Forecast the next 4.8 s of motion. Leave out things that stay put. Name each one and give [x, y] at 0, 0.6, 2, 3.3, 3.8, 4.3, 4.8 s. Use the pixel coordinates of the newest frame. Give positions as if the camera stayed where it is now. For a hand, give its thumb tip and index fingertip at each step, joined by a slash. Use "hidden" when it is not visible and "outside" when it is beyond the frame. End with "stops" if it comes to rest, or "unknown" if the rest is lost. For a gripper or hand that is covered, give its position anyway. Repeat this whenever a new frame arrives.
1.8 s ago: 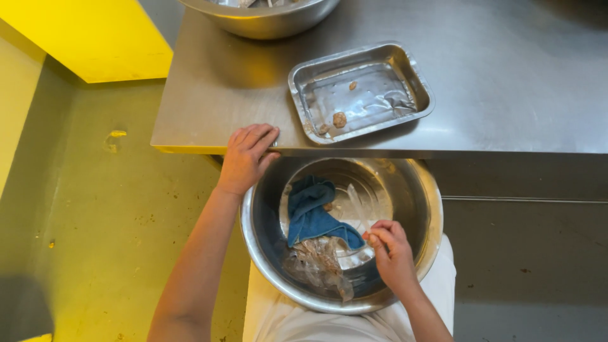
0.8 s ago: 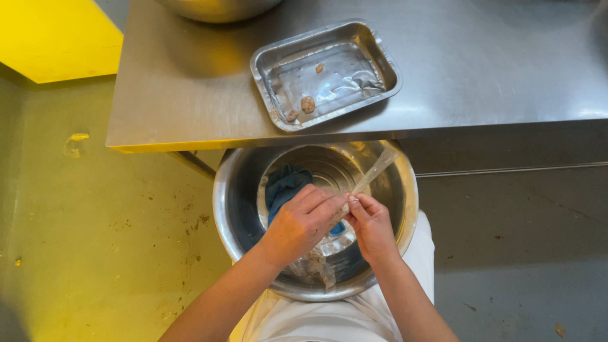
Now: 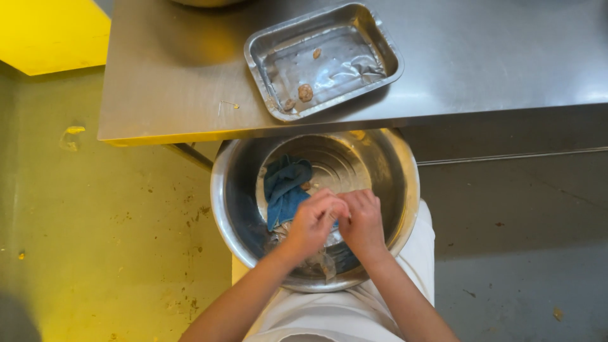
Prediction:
small sausage in clear casing: [333, 215] [329, 224] [336, 199] [336, 218] [333, 231] [330, 244] [331, 245]
left hand: [346, 205]/[350, 214] [332, 198]/[331, 212] [320, 192]/[318, 197] [233, 105]/[235, 87] [346, 216]/[345, 220] [329, 236]/[332, 234] [324, 216]/[323, 215]
right hand: [339, 206]/[336, 203] [342, 208]/[342, 212] [349, 201]/[347, 206] [349, 217]/[346, 219] [345, 216]/[341, 218] [334, 236]/[336, 235] [329, 227]/[323, 228]

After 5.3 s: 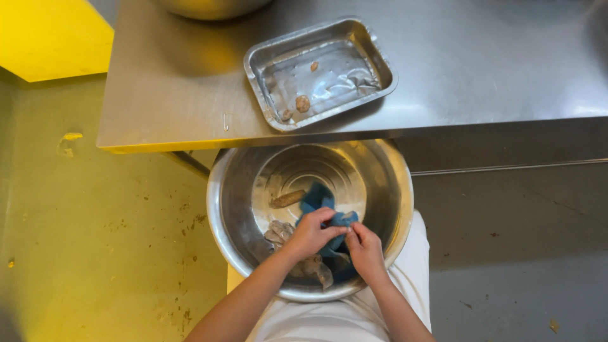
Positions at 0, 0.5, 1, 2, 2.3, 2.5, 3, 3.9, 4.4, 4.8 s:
small sausage in clear casing: [345, 254] [362, 253] [377, 252] [363, 243] [323, 228] hidden hidden hidden hidden hidden
small sausage in clear casing: [288, 199] [288, 199] [288, 199] [288, 199] [288, 199] [291, 198] [298, 195] [325, 239] [323, 254] [336, 249]
blue cloth: [328, 217] [348, 216] [345, 221] [345, 221] [345, 221] [337, 223] [336, 227] [330, 218] stops
left hand: [347, 229]/[336, 230] [348, 205]/[350, 202] [241, 131]/[235, 110] [301, 216]/[303, 214] [329, 239]/[333, 217] [299, 195]/[305, 175] [300, 197]/[294, 187] [319, 187]/[327, 193] [295, 175]/[302, 177] [327, 234]/[333, 213]
right hand: [349, 231]/[345, 236] [360, 237]/[355, 238] [383, 231]/[381, 229] [364, 221]/[361, 219] [341, 216]/[336, 208] [334, 238]/[337, 210] [335, 241]/[341, 232] [325, 213]/[320, 219] [322, 232]/[316, 237] [328, 222]/[317, 226]

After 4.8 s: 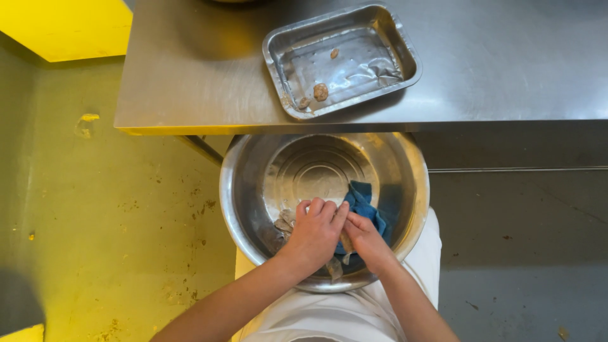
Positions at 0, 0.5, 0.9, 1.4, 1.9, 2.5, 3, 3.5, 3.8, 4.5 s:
small sausage in clear casing: [346, 242] [407, 226] [416, 228] [364, 232] [323, 234] [339, 229] [343, 238] [341, 242] [340, 241] [342, 228]
left hand: [338, 226]/[346, 205] [369, 191]/[369, 183] [300, 132]/[326, 91] [341, 214]/[344, 225] [337, 214]/[335, 220] [301, 195]/[301, 195] [300, 191]/[300, 183] [303, 196]/[302, 189] [301, 195]/[300, 194] [334, 223]/[338, 225]
right hand: [339, 214]/[328, 218] [404, 223]/[394, 232] [419, 222]/[406, 228] [338, 208]/[333, 208] [333, 229]/[335, 227] [354, 221]/[349, 220] [352, 228]/[349, 228] [350, 230]/[349, 232] [349, 229]/[349, 230] [354, 218]/[348, 217]

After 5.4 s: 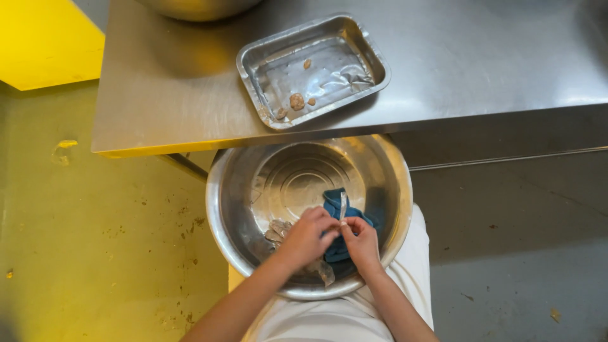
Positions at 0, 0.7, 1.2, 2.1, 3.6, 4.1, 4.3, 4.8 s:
small sausage in clear casing: [341, 224] [335, 235] [338, 236] [340, 244] hidden hidden hidden hidden
blue cloth: [342, 215] [342, 215] [342, 215] [331, 203] [334, 220] stops
left hand: [337, 235]/[340, 227] [329, 235]/[331, 230] [342, 211]/[341, 210] [345, 212]/[347, 204] [278, 90]/[261, 49] [309, 263]/[315, 248] [327, 261]/[327, 258] [333, 210]/[330, 198]
right hand: [342, 224]/[340, 222] [336, 233]/[341, 226] [345, 223]/[338, 219] [347, 219]/[339, 224] [326, 235]/[321, 233] [332, 234]/[329, 234] [354, 225]/[342, 223] [333, 216]/[326, 217]

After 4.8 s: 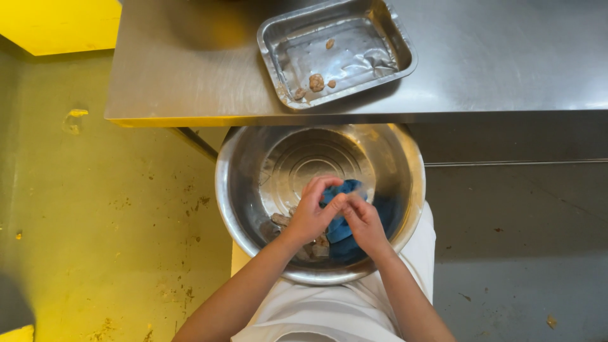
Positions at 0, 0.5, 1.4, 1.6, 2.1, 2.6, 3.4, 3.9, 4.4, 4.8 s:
small sausage in clear casing: hidden [331, 222] [355, 214] [360, 212] [405, 212] [335, 189] [343, 215] [344, 228] [359, 230] [355, 224]
blue cloth: [342, 209] [342, 209] [342, 209] [342, 209] [342, 209] [342, 209] [342, 209] [342, 209] [351, 204] [359, 216]
left hand: [345, 197]/[342, 185] [343, 185]/[348, 194] [335, 222]/[332, 218] [350, 214]/[347, 205] [285, 127]/[300, 88] [339, 207]/[344, 219] [342, 218]/[343, 216] [337, 228]/[338, 226] [345, 192]/[347, 174] [366, 201]/[360, 203]
right hand: [343, 203]/[335, 203] [334, 202]/[330, 200] [338, 219]/[339, 225] [362, 213]/[358, 219] [405, 211]/[395, 212] [358, 182]/[352, 184] [347, 217]/[346, 209] [341, 232]/[340, 226] [365, 209]/[359, 212] [366, 212]/[361, 216]

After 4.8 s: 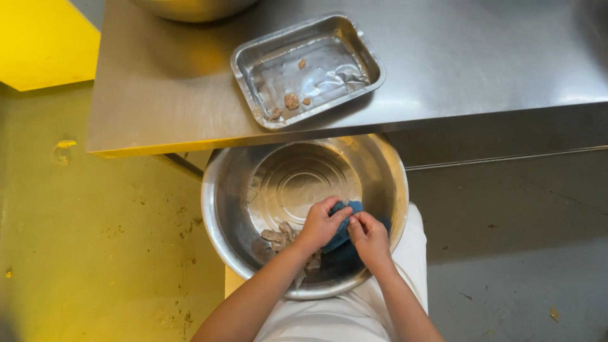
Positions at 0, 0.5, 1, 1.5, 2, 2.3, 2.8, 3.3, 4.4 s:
small sausage in clear casing: hidden hidden hidden [319, 241] [334, 232] [317, 229] [321, 209] [311, 227] [312, 243]
blue cloth: [342, 223] [333, 196] stops
left hand: [350, 208]/[345, 210] [344, 230]/[350, 209] [277, 207]/[278, 187] [315, 176]/[322, 192] [287, 195]/[287, 185] [311, 219]/[312, 232] [322, 205]/[332, 210] [295, 188]/[301, 193] [260, 192]/[257, 193]
right hand: [353, 218]/[347, 222] [351, 221]/[349, 216] [308, 230]/[308, 227] [325, 211]/[320, 218] [331, 219]/[324, 228] [318, 226]/[317, 236] [324, 219]/[316, 208] [315, 226]/[308, 238] [319, 237]/[317, 234]

